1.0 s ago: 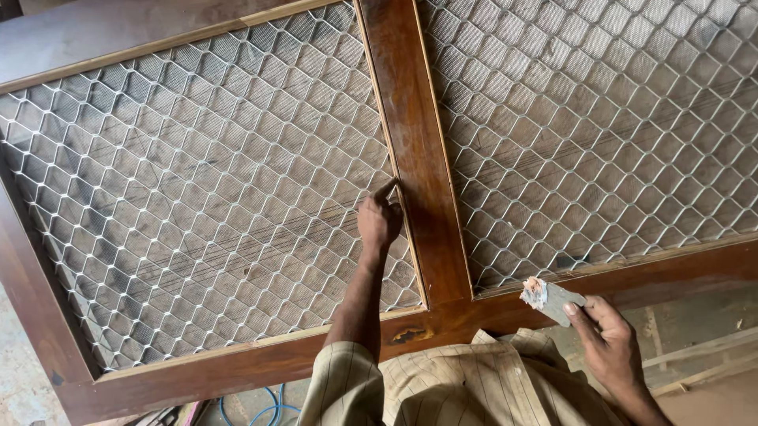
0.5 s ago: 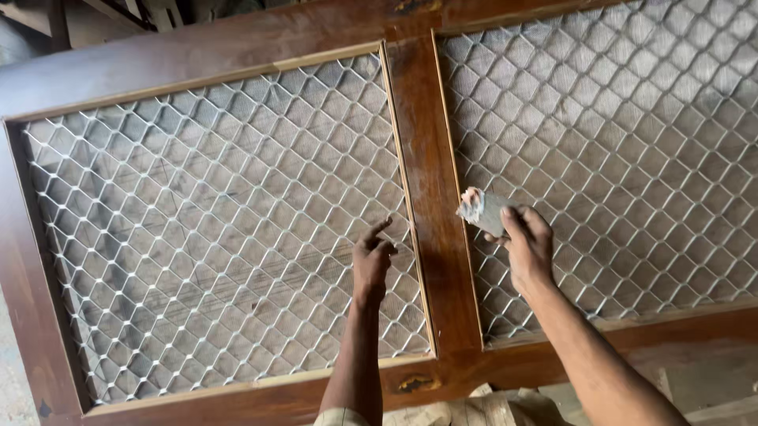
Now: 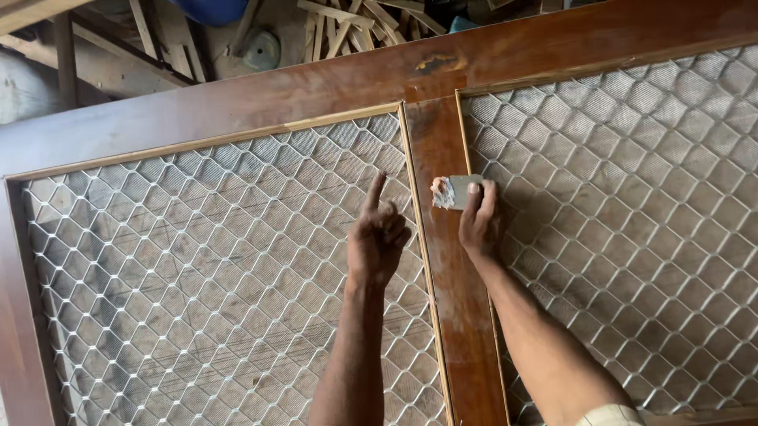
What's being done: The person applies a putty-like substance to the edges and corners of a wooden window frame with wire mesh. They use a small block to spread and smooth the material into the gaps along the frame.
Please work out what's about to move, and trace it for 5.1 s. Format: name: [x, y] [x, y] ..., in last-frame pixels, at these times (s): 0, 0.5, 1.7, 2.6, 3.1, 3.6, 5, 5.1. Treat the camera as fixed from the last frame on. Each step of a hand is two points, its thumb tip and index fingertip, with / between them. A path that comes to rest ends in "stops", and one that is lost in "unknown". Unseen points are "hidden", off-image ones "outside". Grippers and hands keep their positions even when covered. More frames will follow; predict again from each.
left hand: [387, 213]/[385, 173] [380, 111]/[400, 102] [400, 178]/[401, 161] [417, 200]/[416, 171] [411, 129]/[399, 98] [411, 132]/[395, 95] [392, 113]/[409, 99] [393, 113]/[410, 105]
right hand: [478, 184]/[486, 179] [476, 182]/[477, 181] [474, 186]/[476, 184] [472, 184]/[475, 183] [471, 187]/[477, 185] [470, 184]/[472, 186] stops

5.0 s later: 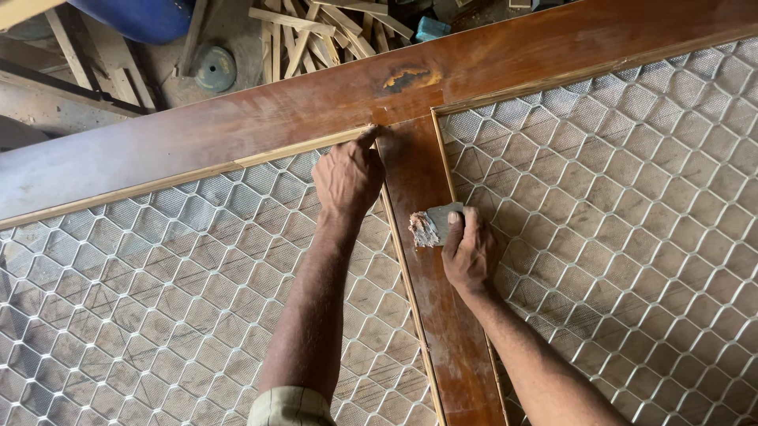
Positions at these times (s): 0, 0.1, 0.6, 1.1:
left hand: [361, 145]/[379, 127] [362, 145]/[380, 134] [360, 165]/[365, 140] [355, 141]/[362, 107]

